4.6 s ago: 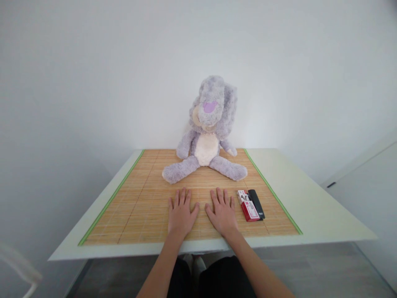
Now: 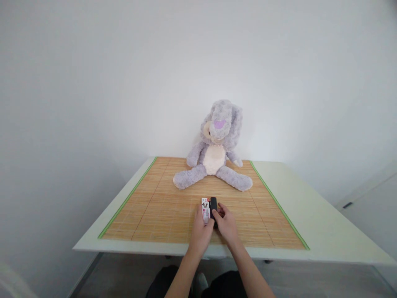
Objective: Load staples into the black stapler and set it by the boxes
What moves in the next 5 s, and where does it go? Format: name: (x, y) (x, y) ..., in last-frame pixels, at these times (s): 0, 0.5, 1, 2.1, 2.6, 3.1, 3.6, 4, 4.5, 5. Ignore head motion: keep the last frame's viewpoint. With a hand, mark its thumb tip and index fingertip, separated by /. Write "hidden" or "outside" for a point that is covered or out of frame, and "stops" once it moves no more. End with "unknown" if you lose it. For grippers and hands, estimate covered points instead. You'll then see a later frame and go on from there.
black stapler: (214, 209) (231, 210) (231, 210) (230, 210) (230, 211) (229, 210) (213, 211) (211, 211) (217, 210) (222, 211)
white staple box with a red end: hidden (204, 217) (204, 217) (204, 217) (206, 217) (207, 222) (212, 228) stops
red and white staple box: hidden (200, 216) (189, 201) stops
right hand: (215, 209)/(217, 202) (233, 210)/(233, 203) (233, 210)/(233, 204) (231, 211)/(233, 204) (229, 213)/(234, 205) (231, 217)/(232, 211) (220, 214)/(215, 208) (205, 214)/(203, 206) (232, 202)/(228, 196) (247, 211)/(244, 203)

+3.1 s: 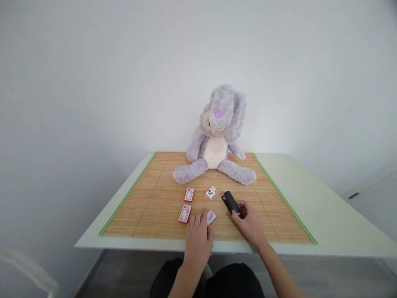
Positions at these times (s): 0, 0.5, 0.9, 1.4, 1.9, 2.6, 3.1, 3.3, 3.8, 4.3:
black stapler: (232, 204) (215, 206) (213, 206) (220, 206) (225, 205) stops
white staple box with a red end: (210, 218) (214, 224) stops
left hand: (207, 229)/(210, 211) (214, 227)/(214, 211) (215, 228)/(213, 213) (216, 228)/(213, 210) (212, 228)/(211, 211) (204, 237)/(204, 218) (211, 232)/(213, 217) (208, 232)/(209, 219) (204, 230)/(205, 219) (209, 234)/(206, 210)
right hand: (234, 212)/(235, 205) (223, 209)/(217, 203) (207, 209)/(205, 201) (235, 197)/(231, 191) (251, 205)/(247, 197) (228, 222)/(227, 226) (226, 221)/(228, 229) (225, 226)/(225, 219) (228, 229)/(225, 220) (220, 217)/(218, 207)

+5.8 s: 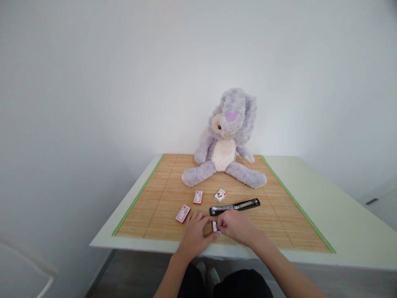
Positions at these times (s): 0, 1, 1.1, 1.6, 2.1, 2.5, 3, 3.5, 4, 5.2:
black stapler: (234, 208) (234, 208) (234, 208) (234, 208) (234, 208) (228, 208) (222, 208) (222, 209) (236, 213) (236, 213)
white staple box with a red end: (218, 227) (224, 226) (221, 226) (219, 227) (219, 226) (219, 226) (219, 226) (219, 226) (209, 221) (200, 218)
red and white staple box: (183, 214) (183, 214) (183, 214) (183, 214) (183, 214) (183, 214) (183, 214) (183, 214) (183, 214) (194, 214)
left hand: (218, 235)/(217, 223) (218, 236)/(217, 222) (218, 237)/(217, 222) (219, 237)/(216, 219) (220, 237)/(215, 214) (218, 236)/(214, 214) (219, 234)/(215, 215) (219, 235)/(217, 216) (208, 227)/(207, 220) (200, 219)/(193, 201)
right hand: (222, 228)/(220, 231) (235, 232)/(231, 228) (232, 232)/(229, 229) (231, 228)/(227, 214) (259, 208)/(255, 201) (241, 203)/(237, 196) (219, 209)/(216, 203) (218, 212)/(214, 206) (235, 214)/(234, 205) (235, 214)/(234, 205)

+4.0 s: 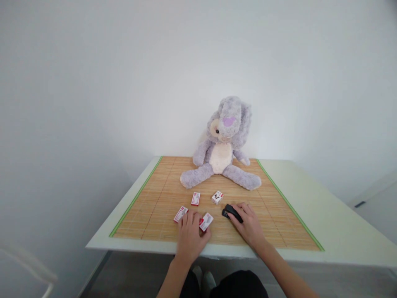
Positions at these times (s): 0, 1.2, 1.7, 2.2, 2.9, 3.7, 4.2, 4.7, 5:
white staple box with a red end: (206, 221) (197, 219) (201, 213) (174, 217) (169, 217) (170, 217) stops
small white box with a dark picture: (217, 197) (217, 197) (217, 197) (217, 197) (217, 197) (218, 196) (186, 198) (171, 201) (170, 200)
red and white staple box: (195, 199) (195, 199) (196, 198) (170, 202) (167, 202) stops
red and white staple box: (181, 214) (192, 214) hidden hidden hidden (161, 217) (161, 217) hidden hidden
left hand: (206, 227)/(204, 220) (198, 220)/(191, 202) (202, 214)/(198, 201) (177, 215)/(171, 205) (171, 217)/(166, 206) (218, 207)/(221, 198) (188, 210)/(190, 199) (175, 213)/(172, 203) (173, 212)/(170, 202)

